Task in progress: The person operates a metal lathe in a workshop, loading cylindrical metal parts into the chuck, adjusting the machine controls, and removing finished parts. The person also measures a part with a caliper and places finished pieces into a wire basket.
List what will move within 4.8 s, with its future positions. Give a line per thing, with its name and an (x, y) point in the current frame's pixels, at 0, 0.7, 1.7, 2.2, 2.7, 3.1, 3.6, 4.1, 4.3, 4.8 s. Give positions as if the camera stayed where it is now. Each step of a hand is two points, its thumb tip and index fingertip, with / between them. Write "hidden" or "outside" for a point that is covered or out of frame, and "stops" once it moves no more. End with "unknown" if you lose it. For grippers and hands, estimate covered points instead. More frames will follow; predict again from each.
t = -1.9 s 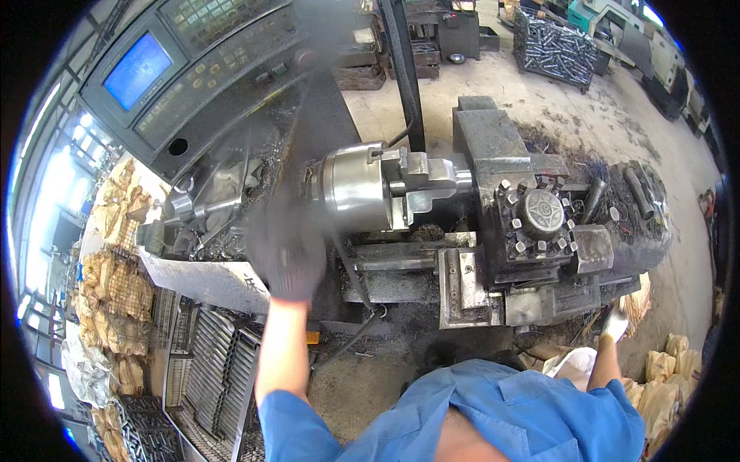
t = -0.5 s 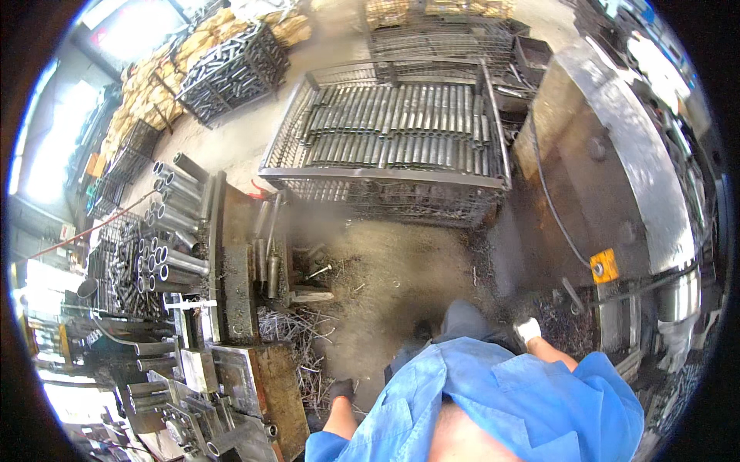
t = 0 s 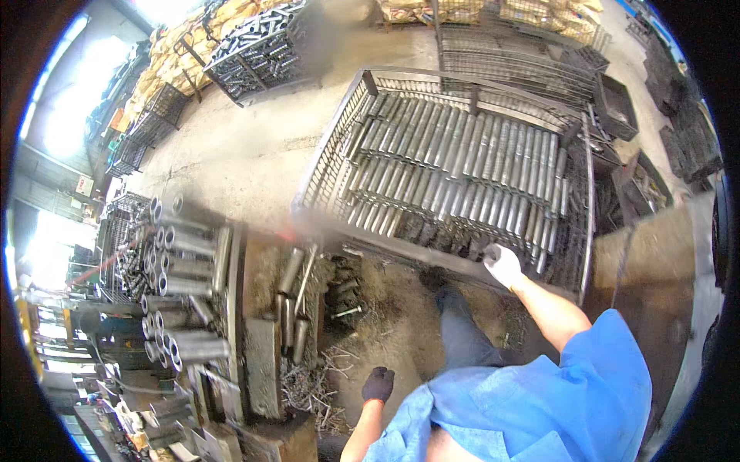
hollow steel tube: hidden hidden (364, 192) outside outside outside stops
hollow steel tube: hidden hidden (377, 183) (318, 454) outside outside (161, 438) (167, 430) (169, 434) (168, 455)
left hand: (392, 370)/(384, 368) (313, 202)/(299, 202) (355, 211)/(350, 215) (349, 449)/(355, 438) outside outside outside outside outside outside
right hand: (486, 257)/(485, 250) (383, 126)/(400, 117) (410, 201)/(408, 194) (373, 434)/(351, 412) outside/(218, 459) (171, 451)/(162, 448) (168, 424)/(160, 411) (176, 417)/(170, 404) (180, 420)/(173, 408) (188, 436)/(184, 422)

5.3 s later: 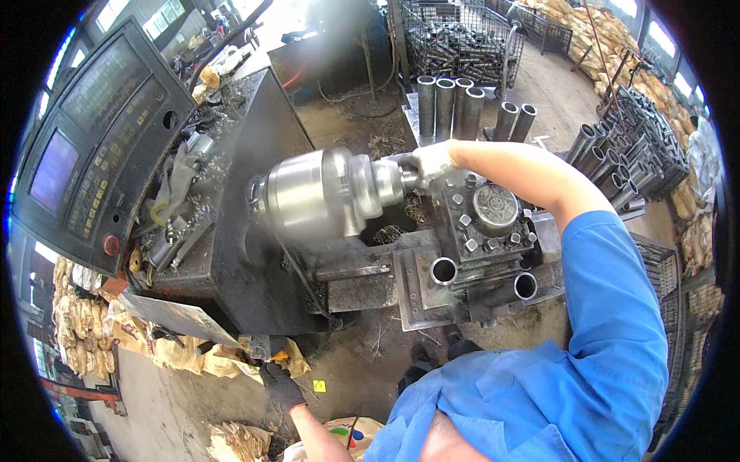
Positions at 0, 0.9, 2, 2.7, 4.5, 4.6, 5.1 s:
hollow steel tube: (441, 274) (441, 274) (435, 183) (430, 173) (394, 174) (395, 176) (405, 184)
left hand: (269, 363)/(266, 361) (406, 191)/(401, 159) (446, 212)/(416, 196) (368, 366)/(366, 367) (255, 371)/(271, 377) stops
right hand: (425, 192)/(396, 172) (412, 194)/(403, 186) (439, 154)/(438, 148) (462, 180)/(467, 166) (404, 190)/(384, 171) (405, 197)/(386, 169) (417, 207)/(423, 200)

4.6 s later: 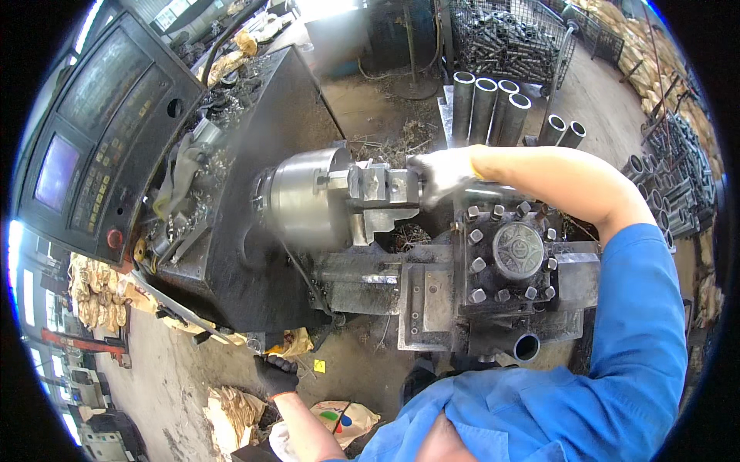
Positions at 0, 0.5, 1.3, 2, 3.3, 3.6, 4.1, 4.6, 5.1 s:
hollow steel tube: hidden hidden (624, 182) (597, 395) outside outside stops
left hand: (254, 354)/(268, 362) (257, 352)/(269, 358) (152, 202)/(135, 181) (386, 433)/(383, 428) outside outside outside unknown
right hand: (428, 209)/(414, 170) (441, 217)/(449, 210) (600, 190)/(611, 175) (583, 396)/(583, 361) outside outside outside outside outside

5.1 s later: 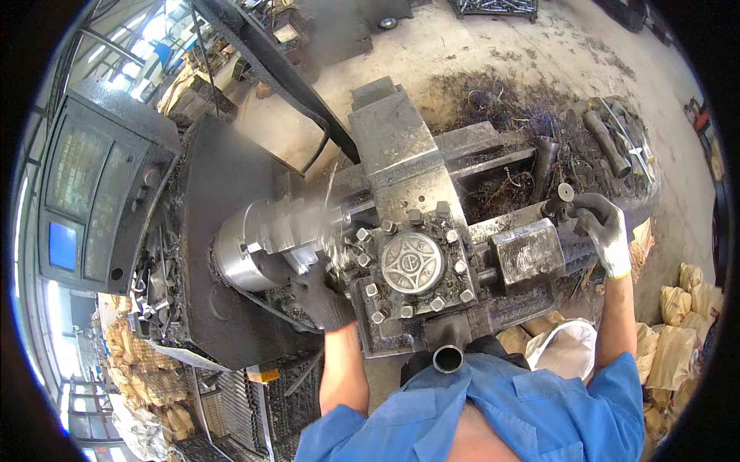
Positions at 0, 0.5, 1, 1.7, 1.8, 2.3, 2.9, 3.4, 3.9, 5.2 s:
steel plug gauge: (561, 199) (552, 189) (507, 178) (365, 213) (365, 211) (364, 212) (362, 210) (363, 208) (362, 208) hidden
tangle of metal shavings: (336, 240) (317, 106) hidden hidden hidden hidden hidden hidden hidden hidden
left hand: (312, 265)/(308, 267) (327, 139)/(316, 122) (282, 218)/(268, 215) (276, 217)/(262, 218) (276, 217)/(262, 218) (275, 217)/(261, 213) (273, 210)/(260, 214) (270, 211)/(259, 213) (271, 210)/(261, 210) (260, 208)/(255, 204)
right hand: (580, 213)/(575, 202) (549, 186)/(545, 168) (523, 179)/(528, 174) (380, 220)/(378, 209) (381, 219)/(377, 207) (379, 218)/(376, 208) (376, 215)/(372, 203) (381, 213)/(373, 205) (377, 216)/(367, 201) (554, 206)/(551, 198)

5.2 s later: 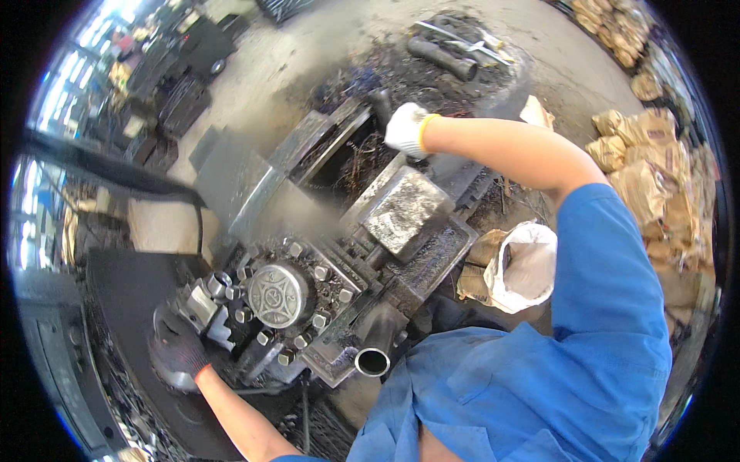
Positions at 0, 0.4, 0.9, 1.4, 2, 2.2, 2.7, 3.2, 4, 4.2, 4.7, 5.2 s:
left hand: (165, 314)/(162, 311) (184, 282)/(171, 278) (338, 242)/(309, 216) (197, 286)/(172, 275) (189, 308)/(170, 303) (191, 305)/(175, 301) (178, 273)/(178, 281) (99, 343)/(84, 340) (51, 347)/(42, 347) unknown
right hand: (415, 146)/(409, 141) (496, 181)/(503, 156) (613, 371)/(607, 373) (632, 358)/(628, 358) (632, 300)/(632, 300) (583, 246)/(584, 244) (279, 230)/(269, 210) (272, 230)/(269, 223) (275, 227)/(270, 224) (278, 225)/(271, 223) (277, 228)/(271, 223) (275, 233)/(268, 228)

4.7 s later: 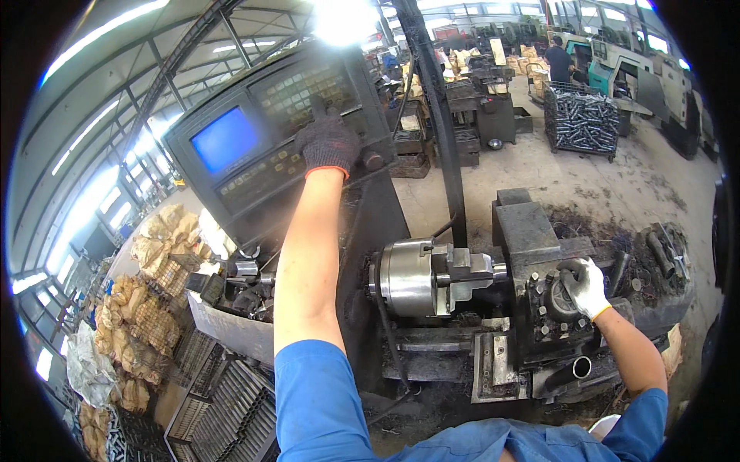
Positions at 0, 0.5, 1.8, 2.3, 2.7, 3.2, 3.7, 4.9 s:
left hand: (351, 126)/(328, 110) (358, 125)/(342, 106) (372, 94)/(357, 80) (373, 94)/(357, 76) (373, 97)/(355, 82) (340, 147)/(316, 138) (434, 319)/(419, 299) (372, 401)/(374, 397)

